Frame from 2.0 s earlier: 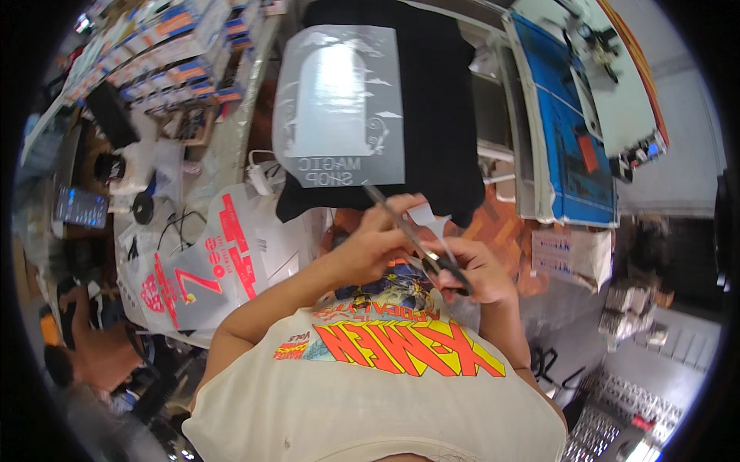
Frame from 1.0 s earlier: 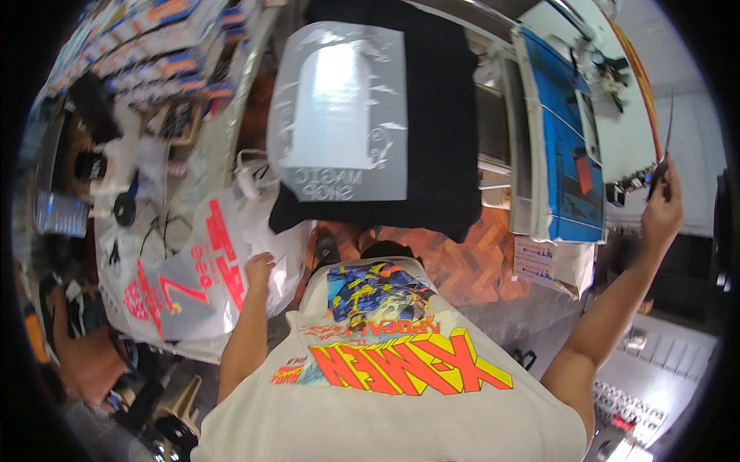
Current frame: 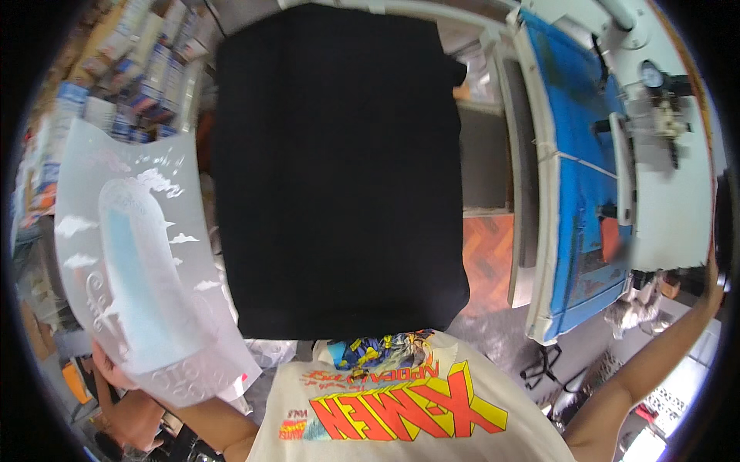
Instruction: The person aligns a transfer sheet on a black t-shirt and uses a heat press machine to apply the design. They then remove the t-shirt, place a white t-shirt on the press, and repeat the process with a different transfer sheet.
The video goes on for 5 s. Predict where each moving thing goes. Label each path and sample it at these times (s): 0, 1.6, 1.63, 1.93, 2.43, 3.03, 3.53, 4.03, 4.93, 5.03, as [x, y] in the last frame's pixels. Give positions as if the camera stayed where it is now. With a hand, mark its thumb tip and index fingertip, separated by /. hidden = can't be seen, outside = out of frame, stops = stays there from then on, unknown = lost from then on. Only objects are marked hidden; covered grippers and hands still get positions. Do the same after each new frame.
Magic Shop door transfer sheet: [145, 266] [333, 216] [331, 208] [328, 177] [325, 175] [327, 169] stops
left hand: [109, 334]/[102, 310] [280, 53]/[283, 41] [271, 48]/[270, 36] [216, 169]/[217, 165] [276, 241]/[266, 219] [270, 244]/[262, 225] [265, 245]/[258, 227] [260, 242]/[255, 225] [259, 246]/[258, 230] [261, 245]/[260, 230]
right hand: [711, 217]/[712, 201] [389, 268]/[404, 232] [389, 264]/[405, 228] [387, 221]/[404, 187] [405, 227]/[417, 205] [404, 227]/[419, 201] [399, 229]/[417, 201] stops

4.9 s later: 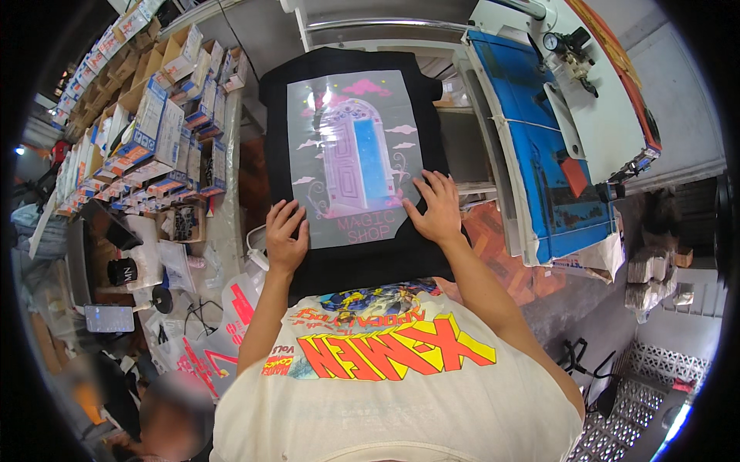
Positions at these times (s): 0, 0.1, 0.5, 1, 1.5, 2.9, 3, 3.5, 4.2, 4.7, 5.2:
left hand: [303, 223]/[303, 209] [305, 222]/[305, 208] [303, 213]/[300, 208] [260, 177]/[261, 169] [249, 196]/[245, 172] [304, 212]/[301, 201] [303, 212]/[301, 203] [262, 172]/[270, 180] [254, 191]/[252, 172] [301, 206]/[295, 193] [296, 198]/[289, 190]
right hand: [407, 202]/[418, 180] [410, 202]/[420, 180] [420, 183]/[428, 175] [458, 124]/[457, 121] [463, 130]/[468, 104] [409, 184]/[413, 164] [408, 183]/[413, 164] [442, 123]/[438, 127] [467, 127]/[468, 115] [414, 182]/[418, 164] [425, 160]/[431, 148]

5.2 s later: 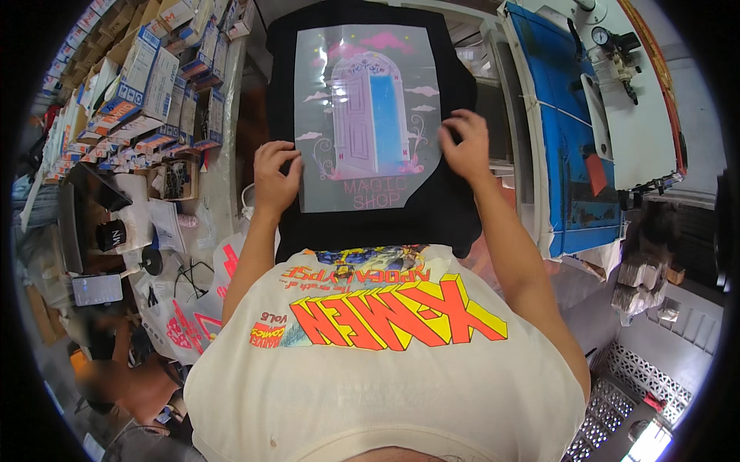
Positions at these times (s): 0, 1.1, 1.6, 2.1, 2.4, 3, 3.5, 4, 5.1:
heat press head with blue platen: [587, 121] [587, 121] [588, 123] [547, 119] [476, 109] [389, 108] [362, 104] stops
left hand: [298, 156]/[290, 147] [245, 152]/[243, 135] [309, 200]/[307, 193] [311, 193]/[307, 183] [272, 205]/[266, 195] [296, 343]/[288, 338] [385, 343]/[384, 341] [418, 428]/[413, 433] [336, 432]/[339, 431]
right hand: [443, 127]/[451, 115] [494, 99]/[499, 91] [624, 171]/[625, 183] [568, 173]/[586, 167] [484, 178]/[587, 151] [404, 157]/[514, 114] [351, 119]/[407, 92] [342, 149]/[350, 98] [331, 174]/[350, 137]

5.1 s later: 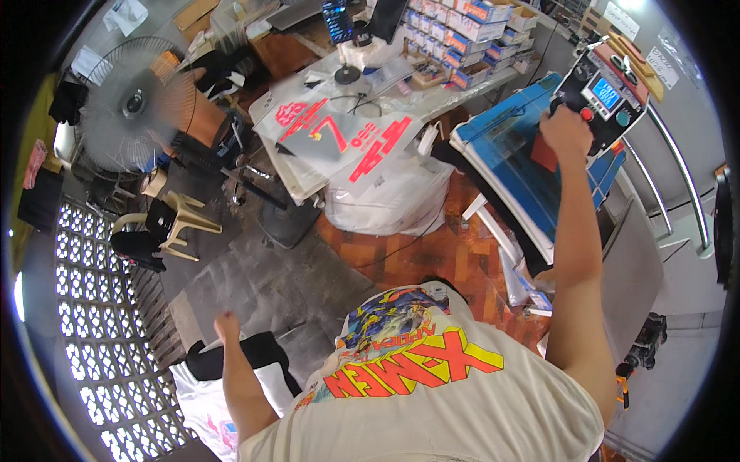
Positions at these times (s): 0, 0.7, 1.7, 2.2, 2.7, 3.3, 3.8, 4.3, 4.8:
left hand: [230, 313]/[231, 317] [416, 276]/[415, 270] [382, 228]/[377, 231] [399, 229]/[394, 231] [413, 229]/[409, 231] [411, 232]/[407, 234] [406, 230]/[403, 232] [397, 211]/[397, 212] [408, 228]/[406, 226]
right hand: [547, 114]/[559, 118] [542, 120]/[554, 125] [554, 123]/[567, 132] [544, 126]/[559, 132] [538, 127]/[553, 133] [536, 126]/[553, 129] [538, 127]/[554, 131] [534, 128]/[550, 127] [690, 107]/[684, 114]

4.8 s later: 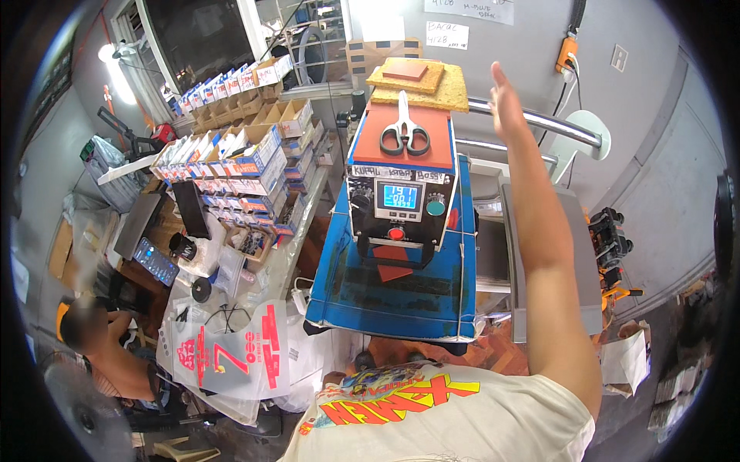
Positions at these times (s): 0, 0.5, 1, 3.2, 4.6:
Magic Shop door transfer sheet: hidden hidden hidden [408, 237] outside
black t-shirt: [314, 328] [314, 328] [314, 328] [406, 259] hidden
heat press head with blue platen: [395, 225] [395, 225] [395, 225] [564, 228] hidden
stack of yellow foam pads: [419, 82] [404, 82] [398, 82] [589, 130] hidden
left hand: [345, 373]/[342, 372] [343, 378]/[339, 377] [339, 377]/[335, 375] [309, 317]/[324, 316] unknown
right hand: [496, 66]/[491, 72] [447, 59]/[424, 69] [423, 88]/[421, 88] [586, 262]/[596, 266] unknown

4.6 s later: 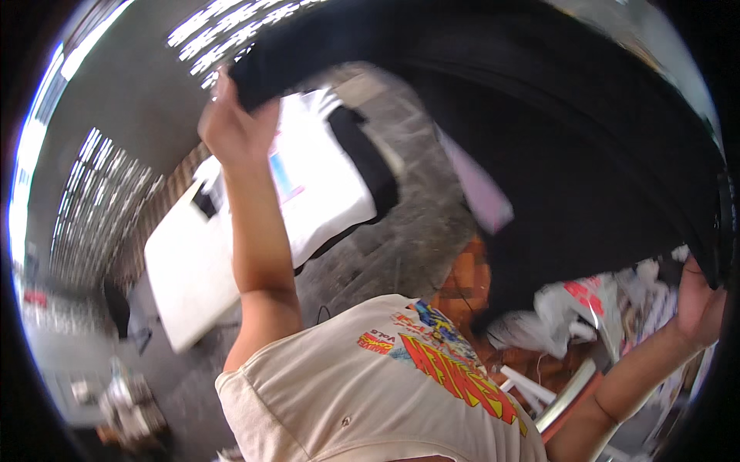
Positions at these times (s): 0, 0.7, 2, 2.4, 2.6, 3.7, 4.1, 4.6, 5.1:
Magic Shop door transfer sheet: [476, 185] [264, 171] hidden hidden hidden hidden hidden hidden hidden
black t-shirt: [555, 150] [282, 190] hidden hidden hidden hidden hidden hidden hidden
red number 7 transfer sheet: [589, 234] [589, 234] [603, 230] [624, 227] [610, 229] [596, 257] stops
black t-shirt with white tag: hidden hidden [582, 235] [588, 229] [593, 278] [507, 384] [543, 405] [588, 423] [593, 407]
left hand: [211, 82]/[224, 59] [223, 287]/[219, 289] [597, 211]/[601, 219] [616, 205]/[624, 209] [592, 231]/[609, 228] [526, 355]/[536, 362] [564, 372]/[582, 361] [656, 401]/[661, 389] [638, 343]/[645, 349]

